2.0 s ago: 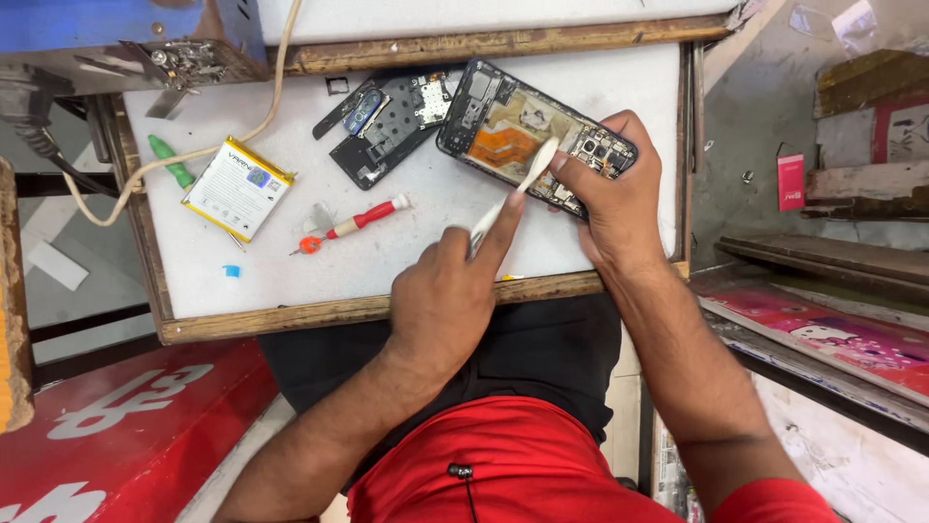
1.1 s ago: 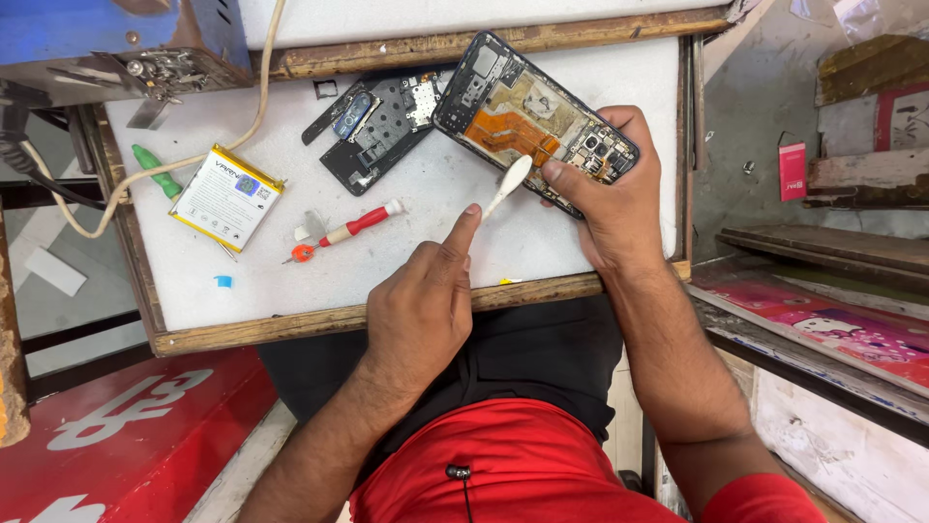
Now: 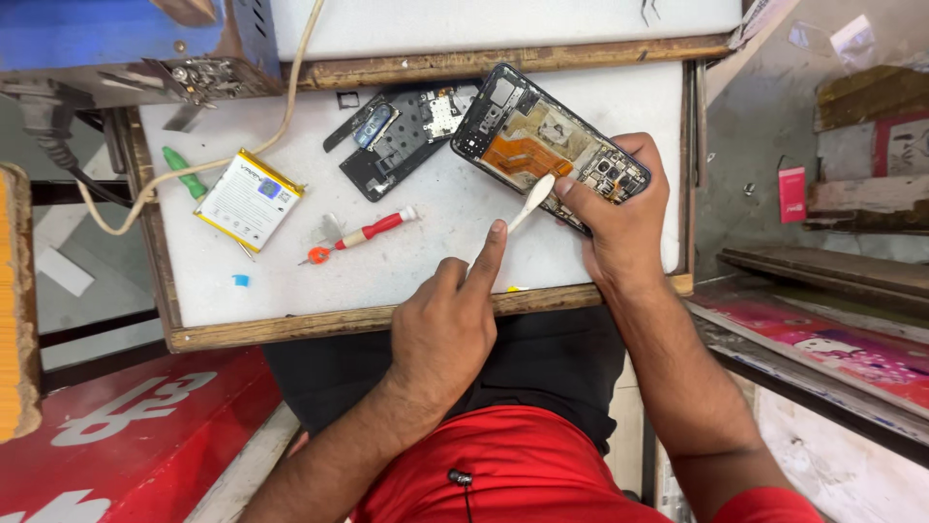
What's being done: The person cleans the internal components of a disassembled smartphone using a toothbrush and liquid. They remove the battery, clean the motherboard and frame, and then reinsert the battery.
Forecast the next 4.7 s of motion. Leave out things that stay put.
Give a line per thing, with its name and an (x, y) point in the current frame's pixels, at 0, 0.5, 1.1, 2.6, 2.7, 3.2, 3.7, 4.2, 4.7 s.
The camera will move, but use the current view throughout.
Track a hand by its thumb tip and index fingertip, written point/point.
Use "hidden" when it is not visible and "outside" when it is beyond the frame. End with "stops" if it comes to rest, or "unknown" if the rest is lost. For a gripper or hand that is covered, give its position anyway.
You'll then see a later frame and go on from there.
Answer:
opened smartphone with orange flex cable: (549, 148) (548, 147) (555, 148) (501, 230) stops
white toothbrush: (501, 237) (509, 225) (513, 218) (425, 239) (430, 240) (482, 267) (497, 298) (500, 301) (494, 293)
left hand: (480, 282)/(502, 218) (487, 286)/(500, 224) (492, 263)/(522, 210) (423, 258)/(417, 215) (427, 258)/(422, 214) (478, 322)/(479, 260) (505, 347)/(505, 281) stops
right hand: (558, 171)/(598, 144) (557, 174)/(599, 143) (569, 163)/(605, 145) (529, 251)/(531, 221) (526, 248)/(530, 221) (529, 244)/(532, 230) stops

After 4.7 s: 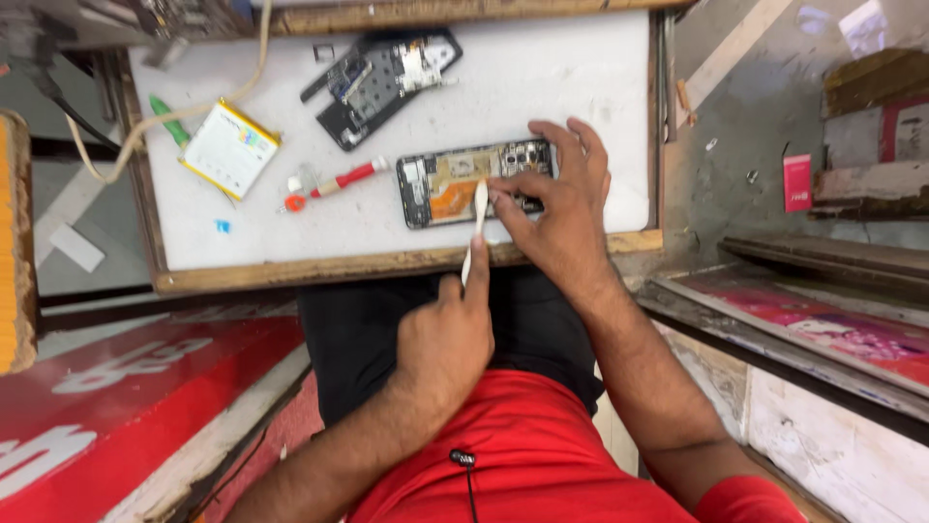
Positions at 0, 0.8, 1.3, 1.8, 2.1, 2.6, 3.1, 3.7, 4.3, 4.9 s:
opened smartphone with orange flex cable: (476, 183) (476, 186) (477, 185) (481, 185) (475, 187) (477, 189) (483, 185) (466, 214) (461, 213) (455, 212)
white toothbrush: (472, 253) (472, 255) (474, 243) (427, 238) (152, 256) (178, 207) (185, 215) stops
left hand: (476, 297)/(476, 228) (474, 307)/(477, 236) (473, 304)/(474, 236) (413, 288)/(403, 234) (180, 279)/(133, 240) (287, 234)/(247, 193) (478, 232)/(469, 176) (449, 238)/(398, 171) (440, 232)/(416, 150) (435, 216)/(418, 163)
right hand: (495, 197)/(499, 184) (491, 197)/(495, 184) (496, 202)/(498, 189) (500, 200)/(500, 188) (518, 190)/(512, 176) (583, 177)/(583, 160) (598, 160)/(618, 123) (491, 173)/(467, 156) (482, 177)/(461, 162) (467, 229)/(486, 124)

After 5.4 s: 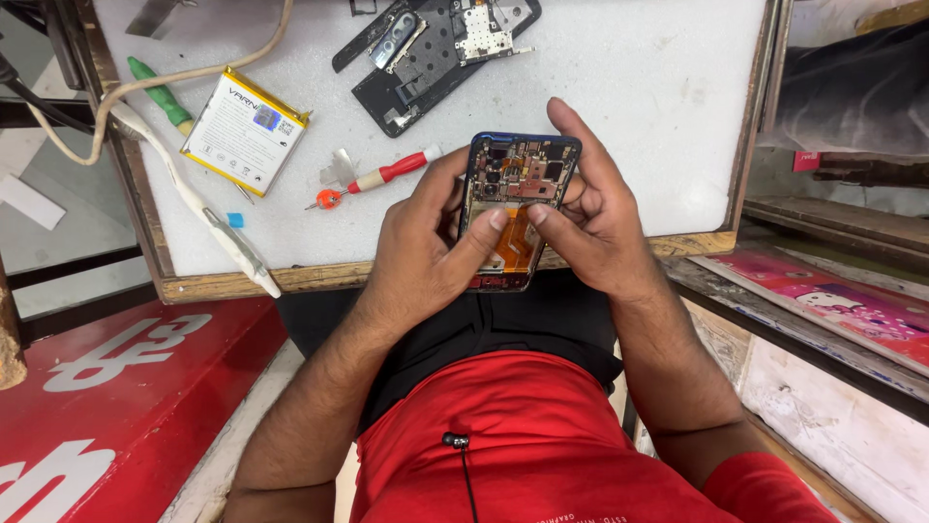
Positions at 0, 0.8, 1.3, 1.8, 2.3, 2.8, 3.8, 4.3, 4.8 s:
left hand: (500, 211)/(483, 150) (523, 206)/(497, 147) (521, 204)/(500, 144) (528, 213)/(498, 135) (528, 221)/(490, 134) (522, 208)/(484, 137) (527, 202)/(478, 119) (511, 218)/(483, 127) (513, 205)/(485, 136)
right hand: (536, 204)/(564, 106) (528, 200)/(557, 111) (537, 206)/(570, 110) (547, 211)/(581, 107) (542, 203)/(582, 118) (544, 205)/(568, 128) (557, 199)/(562, 123) (554, 191)/(571, 119) (531, 209)/(565, 121)

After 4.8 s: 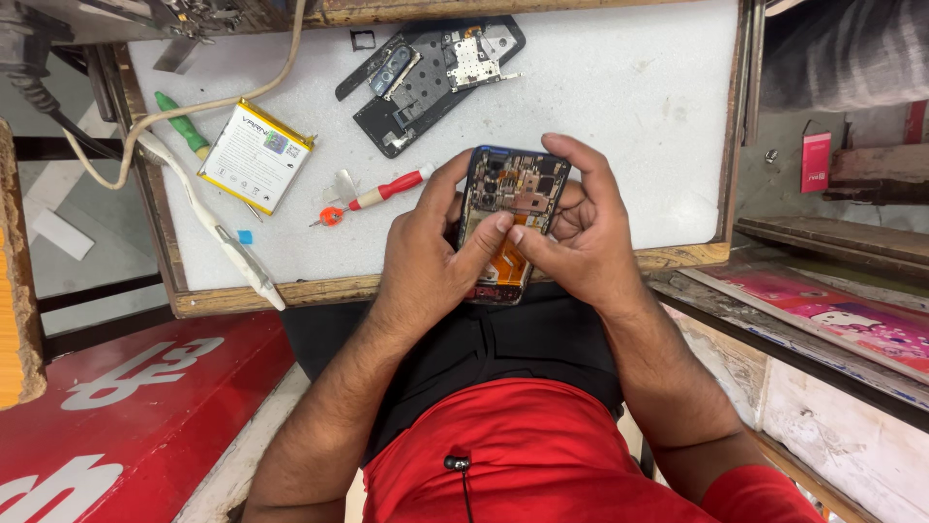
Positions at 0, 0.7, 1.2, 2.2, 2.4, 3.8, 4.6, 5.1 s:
opened smartphone with orange flex cable: (508, 222) (512, 227) (506, 225) (514, 184) (501, 191) (501, 191) (480, 191) (480, 194)
red screwdriver with orange ring: (376, 195) (376, 195) (376, 195) (376, 195) (388, 170) (239, 91) stops
left hand: (503, 219)/(476, 155) (506, 215)/(484, 157) (505, 215)/(476, 147) (495, 237)/(524, 169) (406, 222)/(401, 174) (394, 215)/(379, 176) (505, 261)/(509, 196) (495, 244)/(507, 186)
right hand: (522, 223)/(551, 140) (523, 218)/(551, 139) (537, 216)/(546, 140) (609, 170)/(610, 149) (603, 171)/(599, 158) (620, 170)/(611, 159) (625, 169)/(619, 160) (551, 217)/(548, 195)

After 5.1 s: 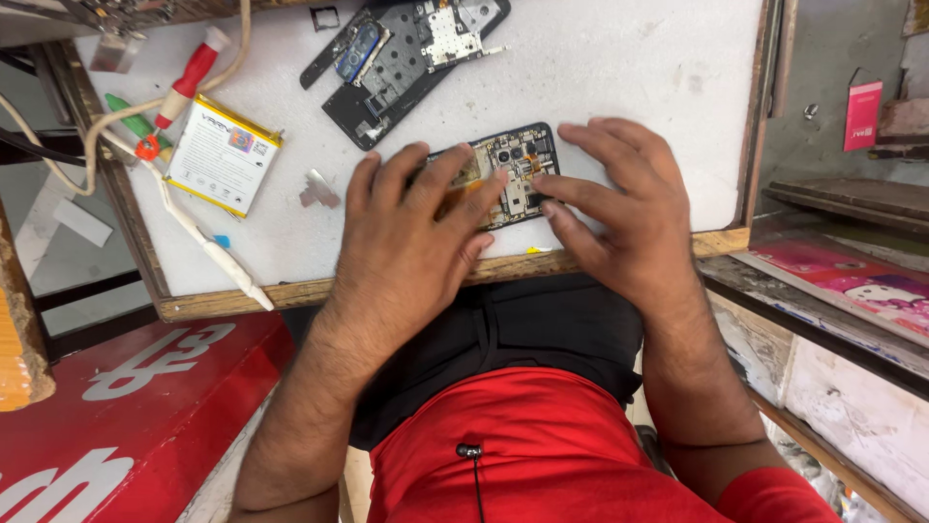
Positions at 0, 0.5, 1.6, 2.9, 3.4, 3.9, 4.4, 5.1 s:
opened smartphone with orange flex cable: (472, 183) (476, 182) (474, 186) (476, 184) (477, 184) (478, 179) (476, 180) (538, 180)
left hand: (489, 239)/(499, 176) (501, 136)/(498, 121) (501, 117)/(490, 116) (476, 170)/(489, 140) (476, 174)/(482, 139) (476, 179)/(476, 150) (493, 226)/(477, 143) (416, 239)/(398, 208)
right hand: (550, 206)/(546, 183) (540, 208)/(541, 186) (538, 204)/(539, 180) (548, 208)/(522, 183) (544, 207)/(519, 185) (547, 197)/(527, 175) (606, 163)/(600, 130) (519, 155)/(505, 117)

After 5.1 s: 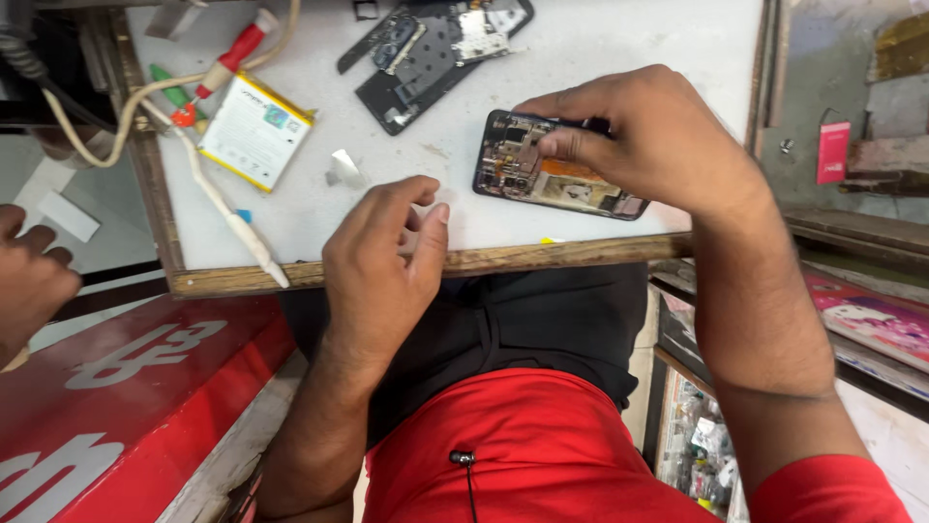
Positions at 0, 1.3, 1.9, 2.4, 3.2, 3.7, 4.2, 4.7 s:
white and yellow phone battery: (257, 131) (257, 131) (257, 131) (257, 131) (257, 131) (257, 131) (266, 89) (273, 89)
left hand: (449, 212)/(435, 179) (491, 172)/(504, 144) (476, 178)/(493, 142) (476, 189)/(493, 147) (230, 213)/(211, 225) (277, 189)/(243, 180) (165, 82)/(130, 30) (125, 4)/outside
right hand: (550, 137)/(537, 101) (519, 221)/(524, 160) (517, 218)/(522, 158) (519, 217)/(524, 163) (520, 219)/(525, 175) stops

